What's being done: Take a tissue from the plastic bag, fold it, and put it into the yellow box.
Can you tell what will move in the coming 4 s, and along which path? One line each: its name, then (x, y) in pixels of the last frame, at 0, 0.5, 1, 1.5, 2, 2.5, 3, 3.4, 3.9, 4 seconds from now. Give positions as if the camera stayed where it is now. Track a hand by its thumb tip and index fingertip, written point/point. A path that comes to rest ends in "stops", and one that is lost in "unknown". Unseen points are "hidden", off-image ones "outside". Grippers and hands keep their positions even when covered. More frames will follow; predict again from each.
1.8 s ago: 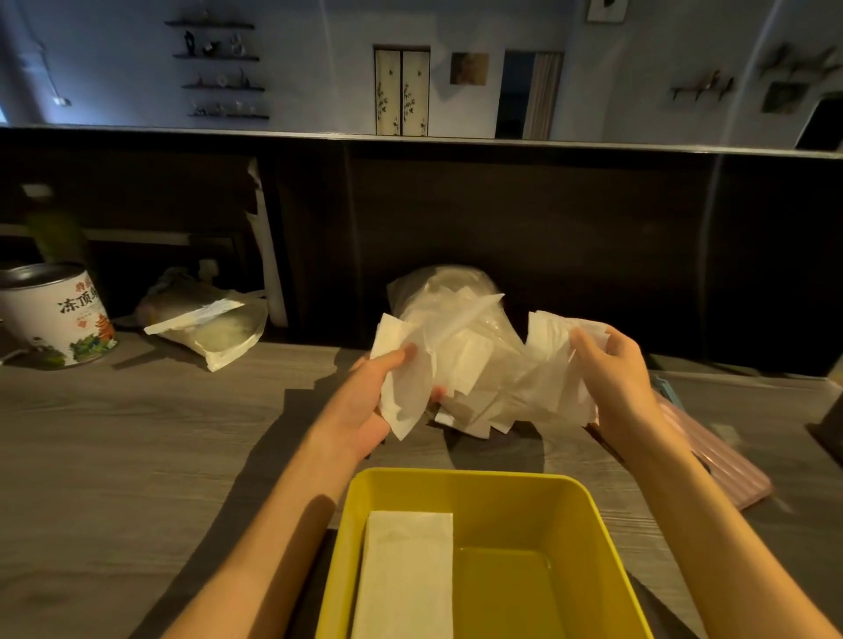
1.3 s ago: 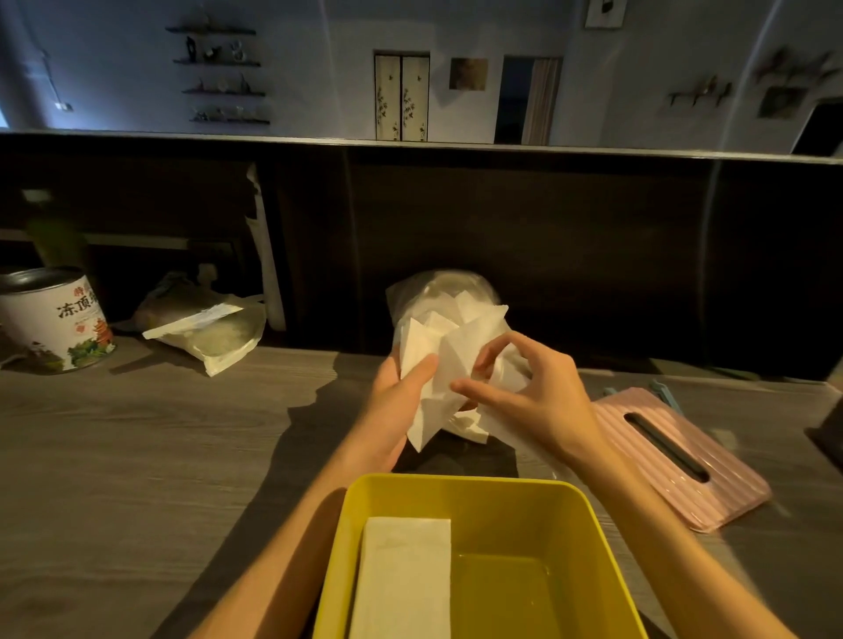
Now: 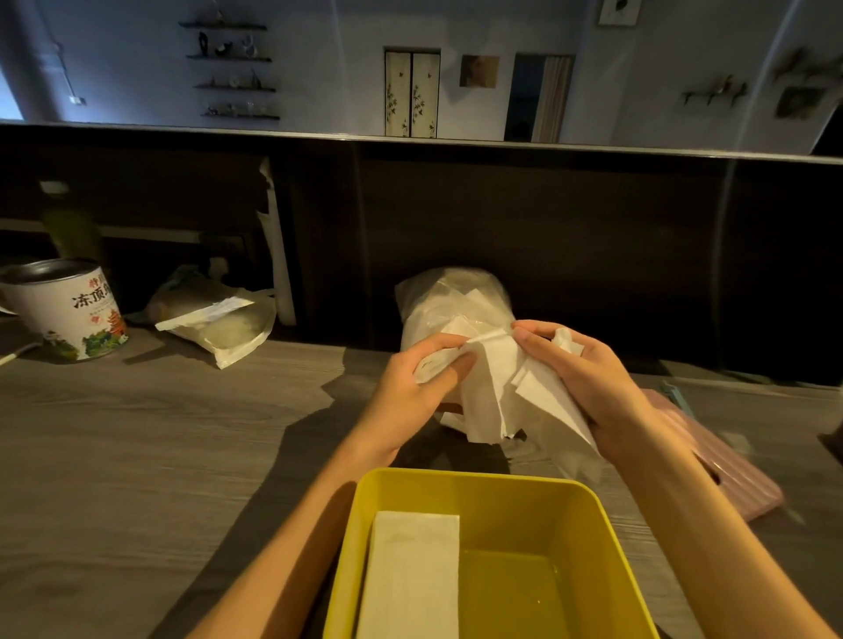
stack of white tissues: (490, 382) (487, 392) (488, 382) (493, 388) (479, 383) (484, 393) (486, 394) (480, 393) (460, 403) (460, 402)
left hand: (475, 352)/(481, 334) (455, 351)/(462, 334) (453, 353)/(458, 333) (441, 363)/(457, 332) (441, 373)/(454, 328) (457, 363)/(473, 344) (458, 375)/(464, 339) (446, 366)/(442, 350) (449, 365)/(461, 361) (447, 355)/(461, 363)
right hand: (517, 331)/(512, 326) (503, 340)/(502, 334) (515, 340)/(494, 369) (506, 363)/(483, 387) (501, 341)/(474, 376) (492, 361)/(501, 334) (496, 354)/(500, 345) (512, 356)/(501, 355) (489, 362)/(480, 360) (485, 370)/(476, 369)

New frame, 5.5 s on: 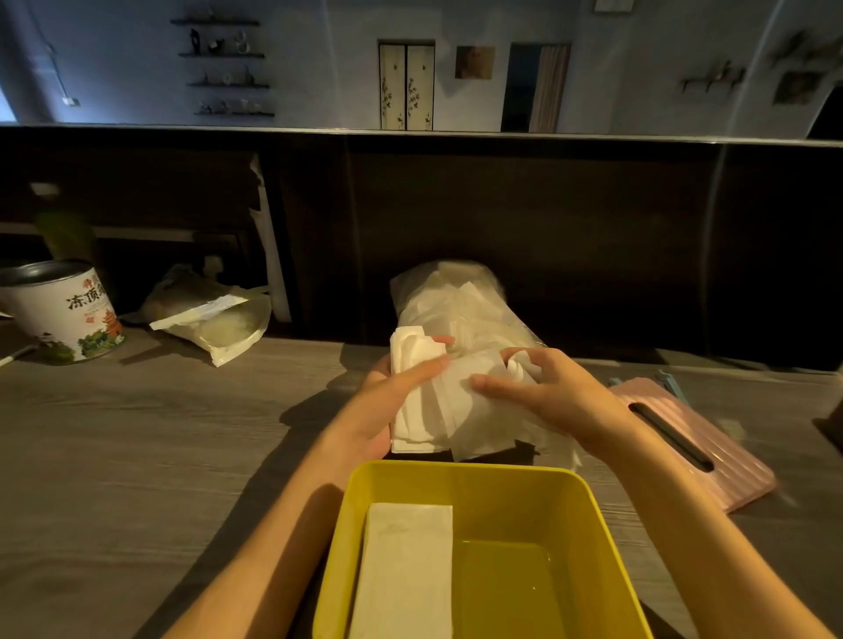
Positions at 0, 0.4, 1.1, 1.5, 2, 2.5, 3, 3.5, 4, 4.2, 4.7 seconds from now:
stack of white tissues: (450, 395) (434, 390) (449, 399) (452, 398) (441, 382) (444, 389) (457, 405) (456, 408) (464, 407) (451, 408) (458, 418)
left hand: (453, 356)/(443, 340) (407, 328)/(446, 341) (431, 329)/(463, 354) (487, 379)/(487, 382) (467, 382)/(449, 362) (436, 334)/(454, 352) (428, 331)/(479, 362) (481, 398)/(486, 392) (443, 342)/(475, 363) (447, 343)/(486, 363) (487, 432)/(495, 405)
right hand: (471, 373)/(491, 358) (492, 347)/(475, 351) (466, 367)/(467, 353) (533, 295)/(491, 307) (490, 346)/(491, 330) (499, 345)/(485, 316) (462, 364)/(462, 355) (501, 330)/(495, 326) (475, 353)/(466, 353) (464, 360)/(460, 358) (459, 371)/(452, 370)

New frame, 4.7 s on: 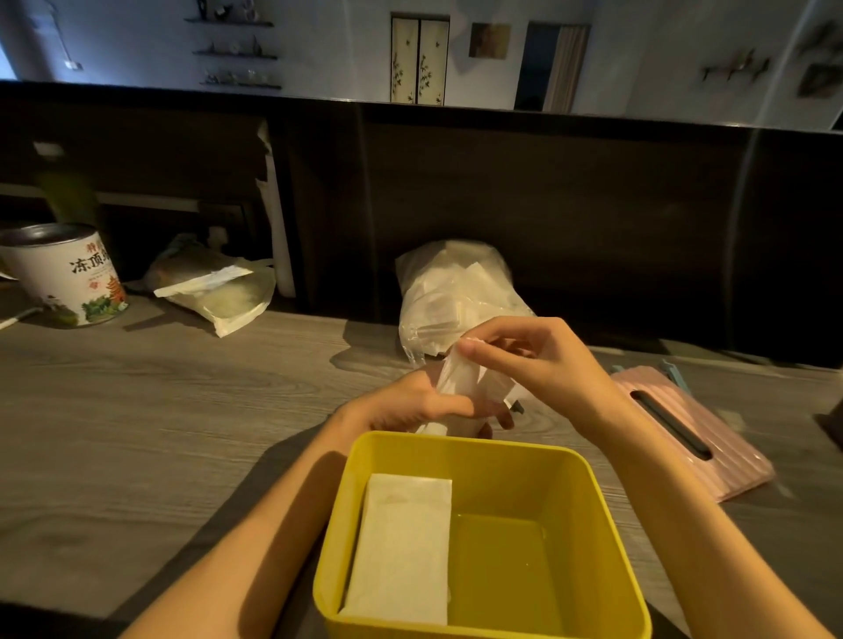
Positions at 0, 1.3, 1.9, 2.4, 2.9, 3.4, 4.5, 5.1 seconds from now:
stack of white tissues: (461, 395) (449, 383) (470, 378) (467, 389) (463, 390) (464, 392) (404, 353) (392, 356)
left hand: (489, 410)/(498, 384) (440, 310)/(494, 346) (469, 389)/(460, 349) (456, 339)/(454, 347) (450, 343)/(448, 349) (473, 359)/(459, 354) (401, 324)/(420, 325) (395, 328)/(411, 330)
right hand: (465, 348)/(457, 347) (458, 359)/(461, 319) (493, 395)/(494, 361) (481, 392)/(490, 337) (472, 392)/(480, 338) (470, 399)/(484, 342) (433, 392)/(436, 370) (441, 373)/(446, 360)

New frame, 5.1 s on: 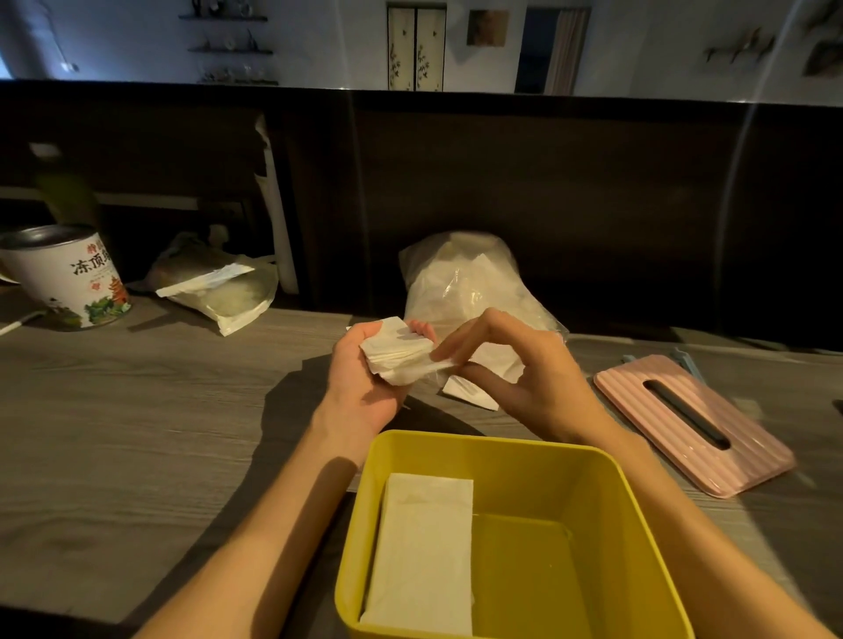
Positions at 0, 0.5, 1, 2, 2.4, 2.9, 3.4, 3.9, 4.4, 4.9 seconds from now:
stack of white tissues: (399, 350) (456, 369) (456, 374) (568, 530) (548, 572) stops
stack of white tissues: (485, 373) (485, 373) (485, 373) (485, 373) (485, 373) (485, 373) (485, 373) (477, 368) (515, 348) (503, 376)
left hand: (401, 322)/(418, 324) (448, 313)/(508, 357) (464, 316)/(502, 382) (556, 572)/(504, 496) (472, 503)/(478, 498) (465, 448)/(474, 439) (436, 353)/(450, 354) (430, 349)/(433, 345) (431, 342)/(435, 343) (463, 312)/(517, 354)
right hand: (450, 367)/(455, 353) (486, 327)/(491, 304) (496, 326)/(488, 302) (559, 457)/(560, 418) (559, 491)/(545, 468) (520, 467)/(504, 453) (498, 395)/(476, 344) (471, 388)/(470, 345) (519, 333)/(508, 324) (515, 328)/(511, 318)

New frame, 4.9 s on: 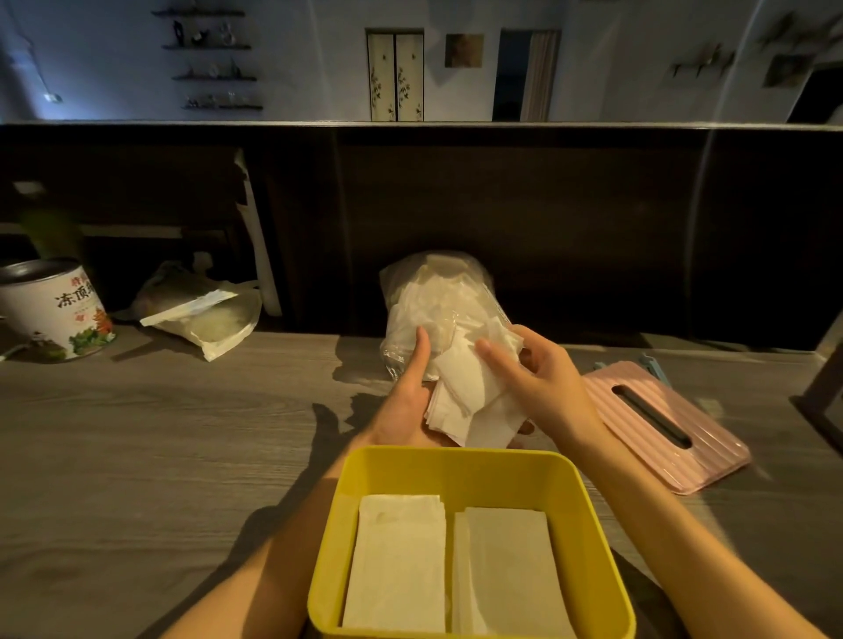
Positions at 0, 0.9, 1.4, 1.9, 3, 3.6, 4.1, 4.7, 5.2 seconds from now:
stack of white tissues: (474, 389) (473, 384) (463, 394) (459, 390) (462, 386) (455, 396) (449, 391) (446, 397) (444, 401)
left hand: (434, 330)/(489, 367) (445, 343)/(464, 382) (453, 349)/(471, 382) (431, 339)/(477, 382) (440, 346)/(492, 396) (454, 341)/(478, 369) (453, 381)/(439, 369) (410, 330)/(422, 363) (437, 342)/(436, 364)
right hand: (483, 343)/(481, 333) (517, 336)/(494, 336) (483, 373)/(494, 353) (485, 356)/(479, 359) (545, 301)/(515, 306) (471, 357)/(474, 332) (468, 385)/(469, 366) (446, 399)/(461, 351) (454, 401)/(462, 347)

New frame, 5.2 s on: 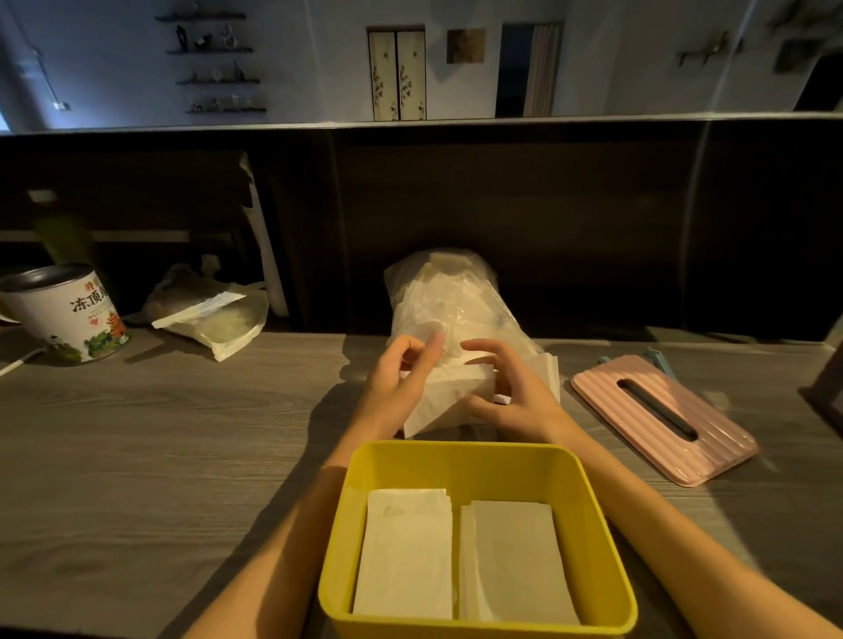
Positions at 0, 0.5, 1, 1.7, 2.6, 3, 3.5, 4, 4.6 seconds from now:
stack of white tissues: (449, 397) (449, 396) (477, 395) (536, 536) (518, 551) stops
loose white tissues: (543, 377) (543, 377) (543, 377) (543, 377) (543, 377) (497, 374) (497, 374) (522, 375) (493, 391)
left hand: (441, 339)/(441, 360) (434, 386)/(433, 365) (475, 382)/(448, 337) (505, 560)/(491, 518) (422, 370)/(440, 372) (438, 366)/(449, 362) (447, 370)/(450, 369) (442, 370)/(445, 365) (474, 372)/(476, 354)
right hand: (459, 397)/(466, 343) (478, 392)/(476, 369) (513, 350)/(515, 318) (521, 486)/(503, 459) (517, 380)/(509, 361) (490, 383)/(509, 329) (497, 362)/(525, 339) (519, 351)/(530, 337) (503, 367)/(493, 356)

